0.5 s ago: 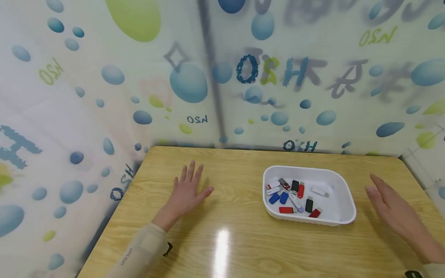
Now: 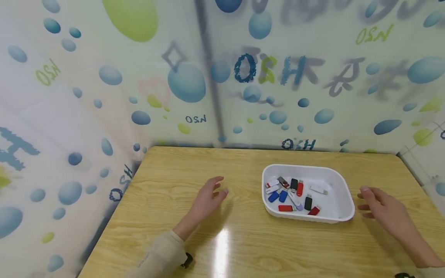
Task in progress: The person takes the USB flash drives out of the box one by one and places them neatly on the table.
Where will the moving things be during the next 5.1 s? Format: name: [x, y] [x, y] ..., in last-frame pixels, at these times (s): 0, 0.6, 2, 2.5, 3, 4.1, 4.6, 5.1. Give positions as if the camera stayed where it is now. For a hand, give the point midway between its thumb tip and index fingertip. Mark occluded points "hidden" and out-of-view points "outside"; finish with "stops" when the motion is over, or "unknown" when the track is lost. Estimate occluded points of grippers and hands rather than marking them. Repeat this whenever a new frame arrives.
white plastic box: [308, 193] [308, 193] [285, 183] stops
white and purple USB drive: [296, 201] [296, 201] [296, 201] [296, 201] [296, 201] [275, 186] [274, 186] [277, 178]
left hand: [221, 183] [240, 188] [241, 182] stops
right hand: [358, 190] [351, 200] [319, 187] [325, 179] [287, 178] [268, 191] [270, 192] [272, 184]

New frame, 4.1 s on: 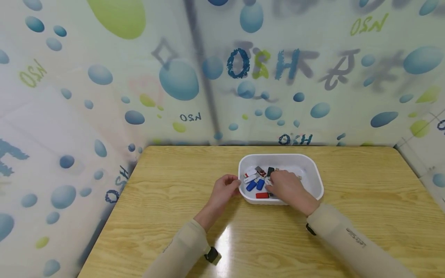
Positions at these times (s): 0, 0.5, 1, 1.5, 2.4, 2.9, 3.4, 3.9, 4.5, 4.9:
white and purple USB drive: [269, 184] [269, 184] [272, 175] [284, 173] [301, 195] [302, 213] [303, 219] [301, 221] stops
right hand: [266, 188] [267, 188] [269, 180] [281, 178] [298, 201] [298, 219] [299, 222] [296, 223] [303, 203] [302, 190]

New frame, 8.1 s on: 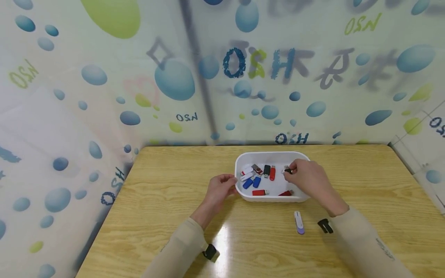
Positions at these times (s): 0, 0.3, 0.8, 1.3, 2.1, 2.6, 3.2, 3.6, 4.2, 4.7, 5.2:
black USB drive: [289, 171] [292, 171] [304, 178] [314, 191] [314, 214] [312, 219] [311, 221] [311, 221] [311, 225] stops
right hand: [284, 175] [288, 176] [300, 183] [311, 194] [309, 216] [307, 221] [306, 224] [307, 223] [310, 205] [295, 186] [282, 185]

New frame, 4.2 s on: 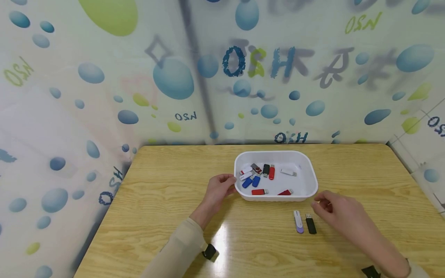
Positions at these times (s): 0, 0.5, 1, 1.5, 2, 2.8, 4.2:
dark red USB drive: [286, 192] [286, 192] [286, 192] [284, 194] [286, 193] [287, 193] [309, 179]
right hand: [309, 204] [295, 186] [282, 184] [279, 189] [279, 184] [281, 188] [305, 185]

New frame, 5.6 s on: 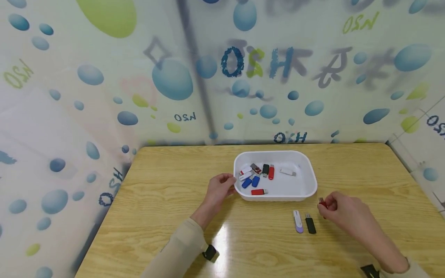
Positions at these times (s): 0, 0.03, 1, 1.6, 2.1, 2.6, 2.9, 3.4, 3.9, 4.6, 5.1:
dark red USB drive: [323, 203] [323, 205] [324, 218] [323, 220] [322, 220] [322, 219] [323, 225] stops
right hand: [319, 207] [319, 208] [319, 221] [319, 223] [319, 222] [318, 220] [325, 215] [321, 204] [313, 187] [296, 175] [274, 178]

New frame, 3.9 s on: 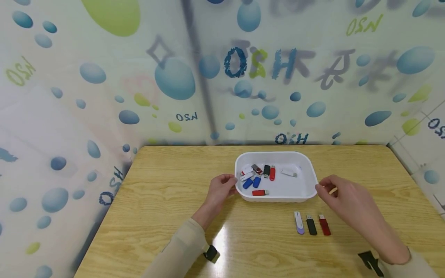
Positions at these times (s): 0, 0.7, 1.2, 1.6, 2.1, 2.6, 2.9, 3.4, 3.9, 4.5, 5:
bright red USB drive: [259, 193] [259, 193] [259, 193] [259, 193] [259, 193] [256, 193] [256, 192] [269, 182] [280, 190] [280, 188] [283, 186]
right hand: [315, 188] [298, 176] [276, 179] [261, 184] [251, 192] [251, 194] [251, 194] [265, 184] [273, 183] [275, 190] [277, 188]

